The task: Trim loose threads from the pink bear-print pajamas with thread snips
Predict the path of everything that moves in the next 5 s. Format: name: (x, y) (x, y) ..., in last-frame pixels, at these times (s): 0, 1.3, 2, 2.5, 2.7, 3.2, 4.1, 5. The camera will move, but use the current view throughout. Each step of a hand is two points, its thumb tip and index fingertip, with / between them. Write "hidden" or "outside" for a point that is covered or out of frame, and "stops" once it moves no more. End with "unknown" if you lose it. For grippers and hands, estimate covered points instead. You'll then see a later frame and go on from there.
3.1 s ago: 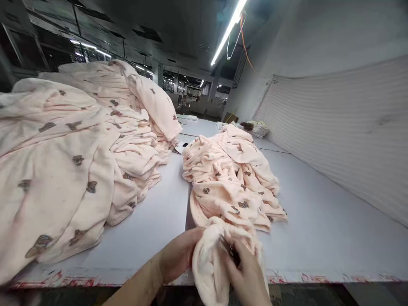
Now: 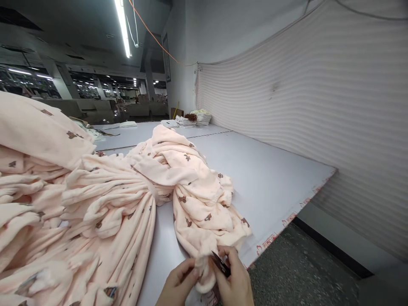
black thread snips: (221, 264) (236, 245) (222, 242) (213, 251) (211, 253) (213, 248) (221, 236) (209, 248)
pink bear-print pajamas: (204, 259) (182, 240) hidden hidden hidden hidden hidden hidden
pink bear-print pajamas: (220, 228) (215, 236) (206, 243) (197, 247) (196, 247) (196, 248) (158, 241) hidden
left hand: (202, 270)/(205, 271) (200, 268)/(203, 253) (203, 256)/(205, 261) (193, 253)/(202, 239) (192, 250)/(202, 239) (193, 261)/(207, 247) unknown
right hand: (215, 261)/(216, 256) (226, 239)/(225, 245) (219, 240)/(222, 244) (210, 251)/(203, 245) (207, 252)/(202, 244) (208, 248)/(203, 243) (213, 234)/(213, 241) (208, 249)/(203, 246)

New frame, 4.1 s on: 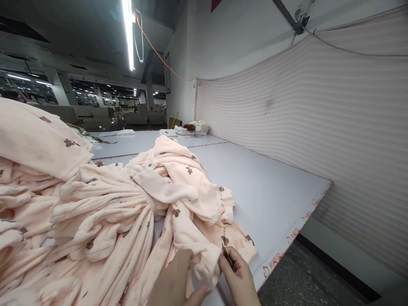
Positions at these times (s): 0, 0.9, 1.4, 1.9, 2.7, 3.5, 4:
black thread snips: (228, 258) (216, 272) (215, 220) (228, 235) (213, 229) (219, 217) (211, 226)
pink bear-print pajamas: (201, 251) (201, 256) (184, 248) (170, 241) hidden hidden hidden
pink bear-print pajamas: (207, 204) (207, 204) (206, 207) (208, 214) (200, 214) stops
right hand: (219, 255)/(218, 263) (214, 274)/(208, 270) (224, 228)/(217, 212) (219, 230)/(216, 233) (213, 231)/(207, 220) (212, 215)/(213, 220) (214, 228)/(209, 217)

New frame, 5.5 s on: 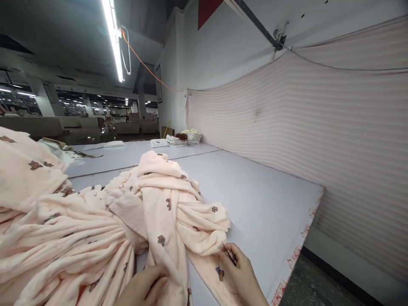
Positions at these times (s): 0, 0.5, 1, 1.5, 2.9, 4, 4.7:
black thread snips: (231, 256) (183, 295) (202, 270) (200, 268) (228, 236) (216, 265) (208, 268)
pink bear-print pajamas: (207, 241) (166, 271) (171, 262) (175, 258) (161, 243) stops
pink bear-print pajamas: hidden (208, 241) (208, 241) (208, 241) (210, 247) (195, 257) (194, 264)
left hand: (162, 291)/(167, 291) (164, 291)/(167, 299) (175, 257)/(185, 255) (180, 256)/(191, 253) (200, 285)/(203, 270) (205, 276)/(203, 266) (190, 268)/(201, 262)
right hand: (222, 250)/(222, 255) (176, 293)/(179, 271) (192, 269)/(189, 258) (197, 269)/(190, 257) (222, 236)/(219, 242) (212, 261)/(215, 260) (205, 270)/(200, 269)

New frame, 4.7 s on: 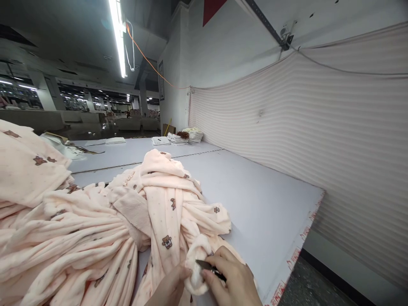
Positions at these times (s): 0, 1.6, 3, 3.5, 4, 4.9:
black thread snips: (211, 269) (212, 264) (254, 295) (237, 279) (233, 289) (230, 288)
pink bear-print pajamas: (198, 263) (194, 261) (177, 278) hidden hidden hidden
pink bear-print pajamas: hidden hidden (220, 275) (216, 285) (206, 286) (201, 287)
left hand: (194, 268)/(205, 262) (191, 254)/(206, 255) outside/(219, 297) (219, 280)/(226, 284) (207, 268)/(223, 278) (204, 271)/(212, 275)
right hand: (209, 270)/(203, 269) (203, 263)/(200, 262) (239, 288)/(233, 288) (232, 277)/(233, 281) (228, 286)/(221, 280) (221, 284)/(215, 279)

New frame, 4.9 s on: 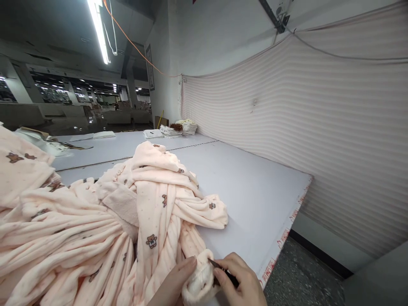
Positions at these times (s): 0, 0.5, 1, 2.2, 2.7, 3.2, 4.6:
black thread snips: (224, 271) (223, 222) (239, 224) (221, 269) (221, 222) (221, 230) (220, 243)
pink bear-print pajamas: (198, 272) (191, 261) hidden hidden hidden hidden hidden
pink bear-print pajamas: (209, 212) (208, 209) (216, 239) (207, 261) hidden hidden hidden
pink bear-print pajamas: hidden hidden (211, 206) (211, 206) (208, 213) (204, 227) (201, 241)
right hand: (216, 269)/(210, 264) (226, 230)/(221, 218) (233, 222)/(228, 224) (220, 274)/(212, 259) (225, 231)/(218, 217) (214, 229)/(213, 234) (214, 237)/(216, 247)

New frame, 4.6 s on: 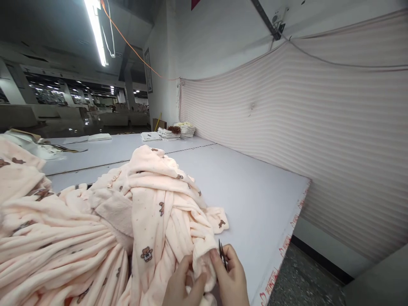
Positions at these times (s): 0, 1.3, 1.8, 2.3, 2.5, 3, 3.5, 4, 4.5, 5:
black thread snips: (222, 255) (216, 270) (231, 228) (238, 235) (233, 246) (229, 250) (222, 266) (229, 259) (224, 224) (236, 231)
pink bear-print pajamas: (203, 255) (194, 265) hidden hidden hidden hidden hidden hidden hidden hidden
pink bear-print pajamas: (217, 220) (217, 220) (214, 219) (219, 237) (215, 246) (208, 260) (205, 264) (204, 271) (198, 264) hidden
pink bear-print pajamas: hidden hidden hidden hidden (207, 214) (207, 214) (207, 214) (207, 214) (205, 219) (218, 238)
left hand: (204, 272)/(202, 269) (197, 273)/(203, 254) unknown
right hand: (215, 248)/(217, 260) (213, 276)/(205, 266) (229, 232)/(224, 228) (229, 233)/(226, 237) (222, 247)/(217, 245) (223, 249)/(223, 252) (220, 267)/(211, 251) (216, 263)/(213, 253) (216, 224)/(217, 224) (229, 228)/(224, 234)

